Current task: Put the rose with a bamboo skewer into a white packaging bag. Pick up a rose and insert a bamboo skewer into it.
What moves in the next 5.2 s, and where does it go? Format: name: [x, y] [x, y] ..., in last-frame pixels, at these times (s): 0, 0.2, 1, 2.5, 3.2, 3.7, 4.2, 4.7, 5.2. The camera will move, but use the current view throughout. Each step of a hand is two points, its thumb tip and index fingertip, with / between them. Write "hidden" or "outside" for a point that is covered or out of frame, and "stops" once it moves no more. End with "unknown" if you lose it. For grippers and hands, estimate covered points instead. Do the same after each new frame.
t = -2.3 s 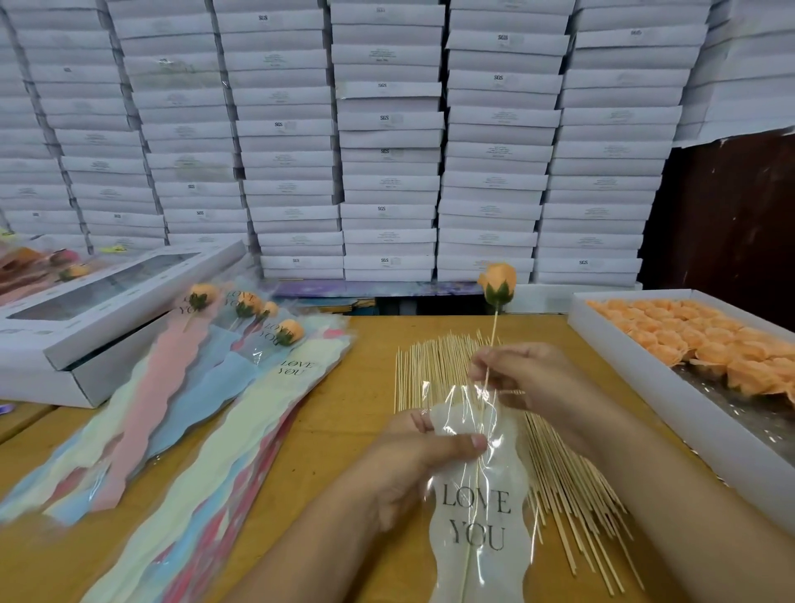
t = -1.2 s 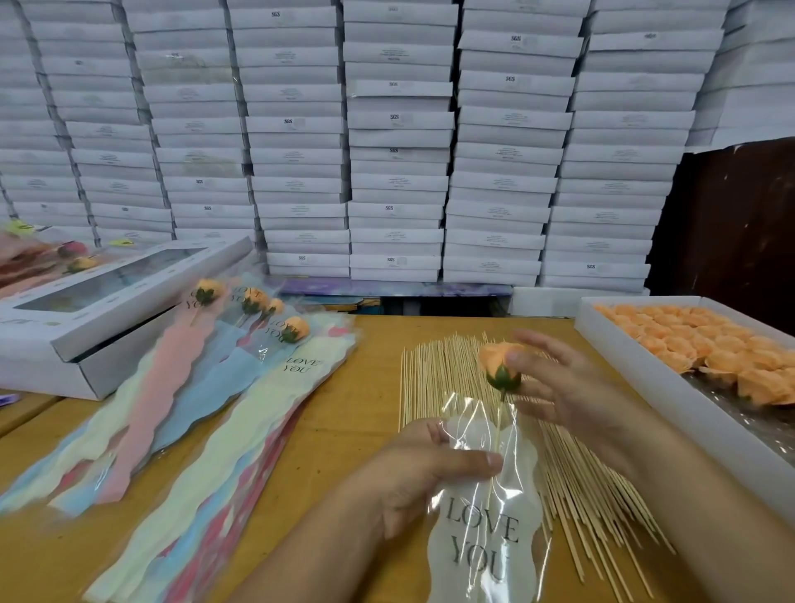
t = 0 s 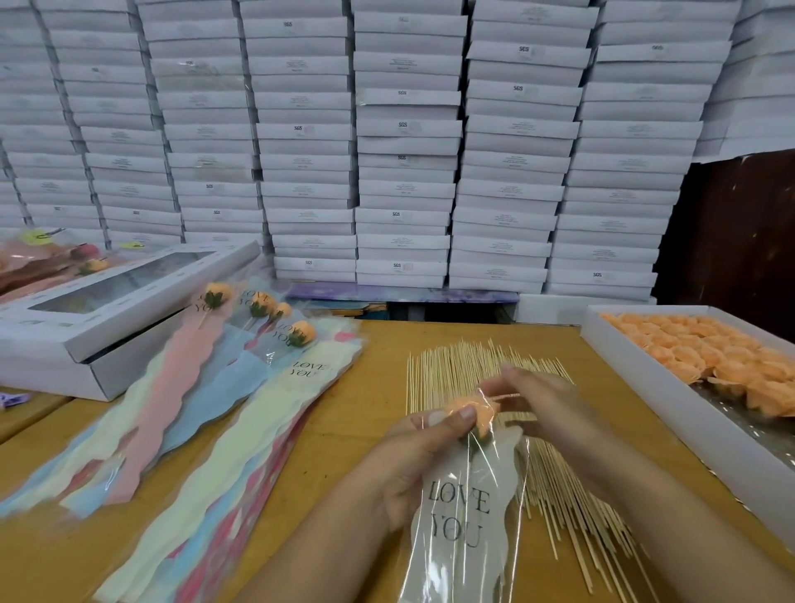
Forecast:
orange rose on bamboo skewer: [476, 416] [476, 423] [456, 468] [509, 315] [349, 231] [283, 298] stops
white LOVE YOU packaging bag: [465, 520] [467, 524] [472, 520] [496, 437] [282, 356] [228, 365] [219, 377] stops
left hand: [482, 422]/[482, 433] [485, 429]/[463, 431] [434, 387]/[453, 395] [499, 473]/[501, 466] [291, 363]/[294, 363] [212, 408]/[210, 379] [311, 366]/[299, 348] [464, 428]/[453, 403] unknown
right hand: [498, 363]/[474, 393] [499, 372]/[475, 380] [483, 431]/[473, 420] [494, 411]/[484, 403] [525, 383]/[502, 384] [524, 384]/[504, 384] [527, 386]/[506, 385] [538, 406]/[522, 394] unknown

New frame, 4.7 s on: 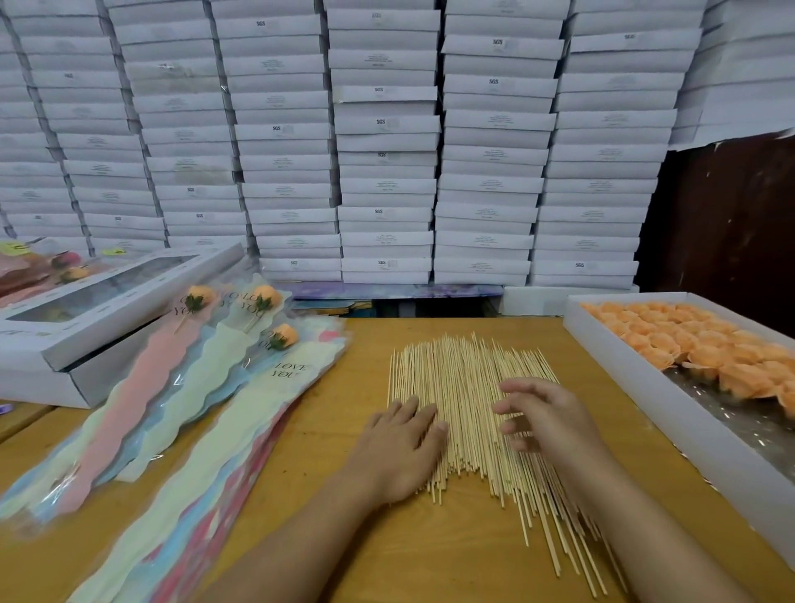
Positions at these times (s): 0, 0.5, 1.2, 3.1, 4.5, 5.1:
orange rose head: hidden hidden hidden hidden [399, 384] [378, 372]

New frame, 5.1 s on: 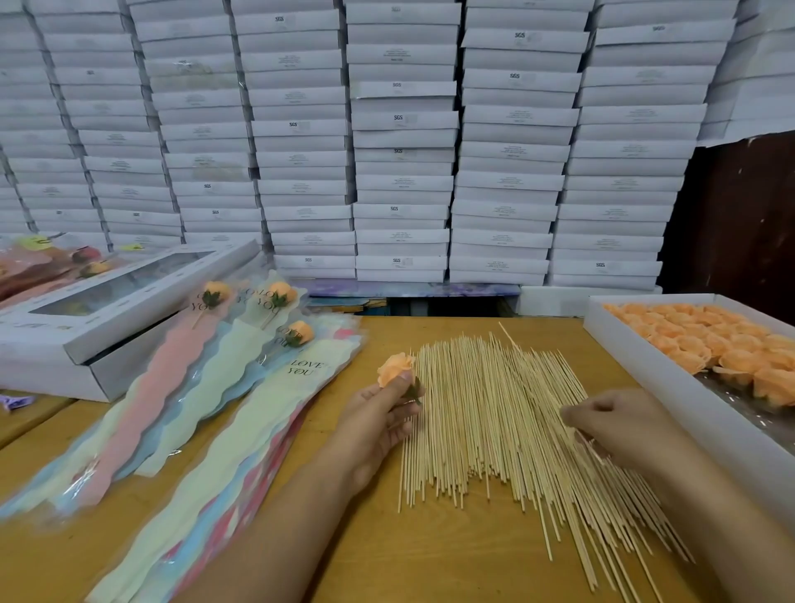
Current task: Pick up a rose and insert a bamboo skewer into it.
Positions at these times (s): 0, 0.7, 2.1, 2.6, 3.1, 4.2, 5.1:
bamboo skewer: [574, 425] [558, 380] [521, 431] [521, 433] [530, 444] [541, 436] [538, 433]
left hand: [414, 374]/[421, 382] [403, 371]/[415, 379] [400, 372]/[412, 379] [403, 372]/[418, 380] [405, 375]/[420, 381] [399, 373]/[415, 378] [397, 374]/[411, 379]
right hand: [558, 408]/[578, 440] [545, 351]/[520, 349] [515, 430]/[490, 417] [512, 431]/[490, 422] [499, 439]/[501, 436] [509, 430]/[513, 428] [507, 425]/[503, 400]

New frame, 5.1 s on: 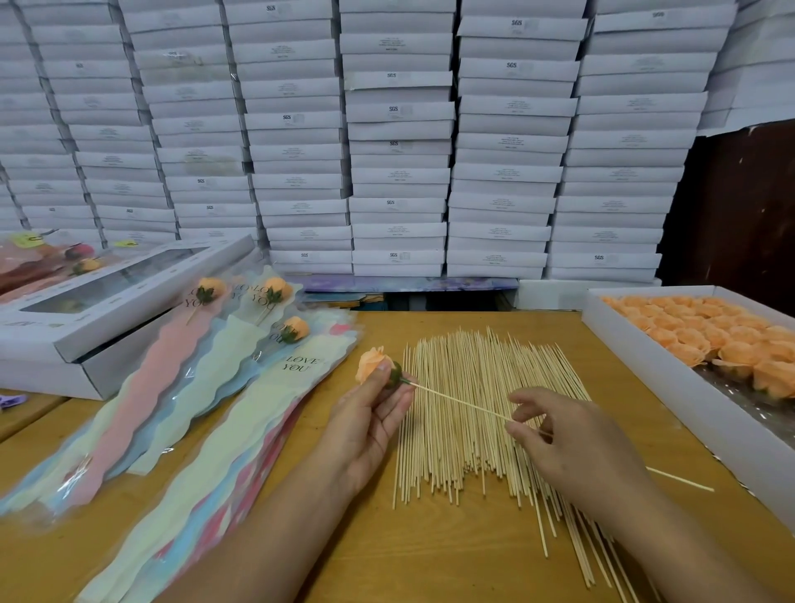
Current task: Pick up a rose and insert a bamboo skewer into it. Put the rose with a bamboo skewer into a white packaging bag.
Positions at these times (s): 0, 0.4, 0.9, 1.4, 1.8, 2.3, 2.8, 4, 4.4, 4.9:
orange rose head: [376, 367] [375, 368] [376, 369] [386, 368] [413, 327] [478, 285] [481, 284] [512, 277] [497, 266] [502, 265]
bamboo skewer: [534, 428] [535, 428] [531, 430] [509, 494] [504, 472] [525, 445] [528, 445] [538, 444] [529, 443] [526, 443]
white LOVE YOU packaging bag: [230, 446] [230, 446] [230, 446] [230, 446] [230, 446] [282, 383] [288, 382] [496, 484] [480, 486] [474, 502]
left hand: [392, 369]/[406, 374] [391, 369]/[405, 374] [393, 371]/[409, 378] [395, 367]/[410, 379] [409, 377]/[416, 385] [291, 387]/[278, 405] [275, 393]/[278, 406] [519, 416]/[493, 435] [469, 393]/[471, 411] [465, 405]/[480, 419]
right hand: [503, 420]/[499, 395] [511, 426]/[511, 432] [511, 428]/[512, 442] [507, 496]/[494, 505] [496, 478]/[484, 474] [513, 433]/[505, 429] [513, 428]/[505, 423] [521, 413]/[510, 407] [520, 416]/[502, 407] [515, 416]/[500, 406]

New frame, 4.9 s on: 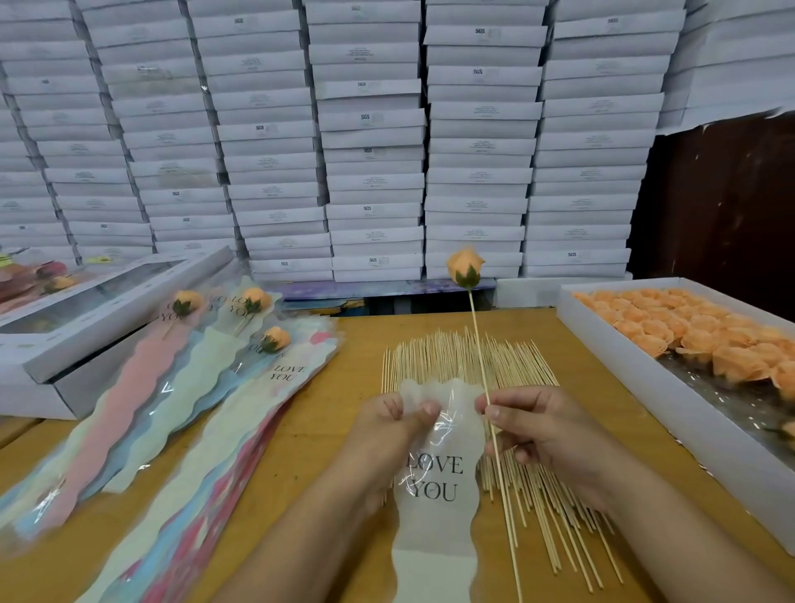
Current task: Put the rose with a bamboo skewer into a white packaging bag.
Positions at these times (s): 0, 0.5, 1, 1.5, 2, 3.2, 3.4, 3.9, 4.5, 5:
orange rose head: [466, 267] [520, 219] [555, 84] [585, 85] [515, 150] [520, 138] [505, 144] [488, 161] [495, 146] [568, 44]
bamboo skewer: [494, 438] [510, 375] [515, 279] [523, 282] [493, 321] [496, 312] [487, 318] [480, 333] [484, 323] [523, 246]
white LOVE YOU packaging bag: [437, 497] [425, 506] [423, 505] [425, 505] [436, 503] [427, 504] [446, 501] [435, 511] [420, 513] [419, 518]
left hand: [437, 405]/[452, 418] [466, 438]/[449, 417] [469, 439]/[454, 422] [466, 439]/[453, 422] [452, 418]/[455, 415] [460, 421]/[455, 409] [444, 401]/[452, 415] [432, 401]/[449, 395] [448, 412]/[437, 394] [454, 419]/[436, 386]
right hand: [482, 412]/[470, 404] [504, 356]/[495, 349] [516, 253]/[510, 249] [528, 257]/[520, 249] [491, 307]/[484, 305] [493, 297]/[486, 294] [485, 304]/[478, 301] [475, 317]/[468, 316] [481, 305]/[474, 304] [521, 234]/[514, 230]

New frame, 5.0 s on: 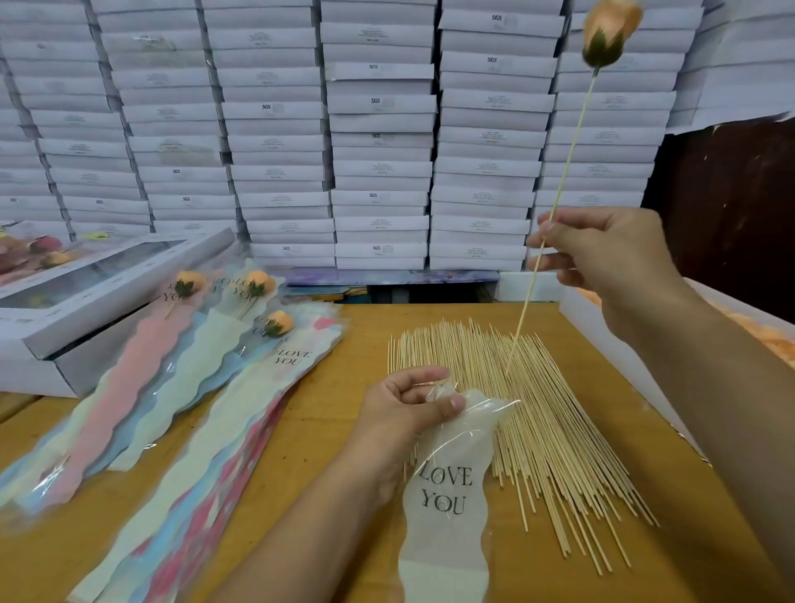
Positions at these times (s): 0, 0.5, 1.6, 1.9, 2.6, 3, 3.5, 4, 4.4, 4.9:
orange rose head: [609, 31] [556, 119] [509, 179] [484, 209] [473, 285] [483, 308] [487, 342] [465, 379] [458, 384] [456, 425]
bamboo skewer: [545, 236] [524, 303] [473, 346] [469, 352] [464, 430] [470, 454] [467, 477] [453, 493] [450, 493] [421, 520]
white LOVE YOU packaging bag: [447, 500] [440, 498] [455, 500] [461, 499] [464, 504] [467, 506] [465, 511] [458, 507] [454, 499] [434, 498]
left hand: [470, 405]/[450, 374] [463, 397]/[448, 371] [477, 416]/[460, 378] [475, 415]/[463, 383] [478, 422]/[458, 384] [485, 428]/[473, 394] [484, 439]/[479, 407] [480, 422]/[460, 391] [466, 404]/[452, 384] [454, 398]/[451, 386]
right hand: [544, 224]/[538, 220] [523, 285]/[516, 282] [464, 332]/[464, 336] [454, 344]/[458, 343] [459, 362]/[446, 363] [471, 346]/[467, 351] [483, 318]/[481, 295] [461, 362]/[454, 353] [461, 348]/[447, 372] [472, 352]/[442, 355]

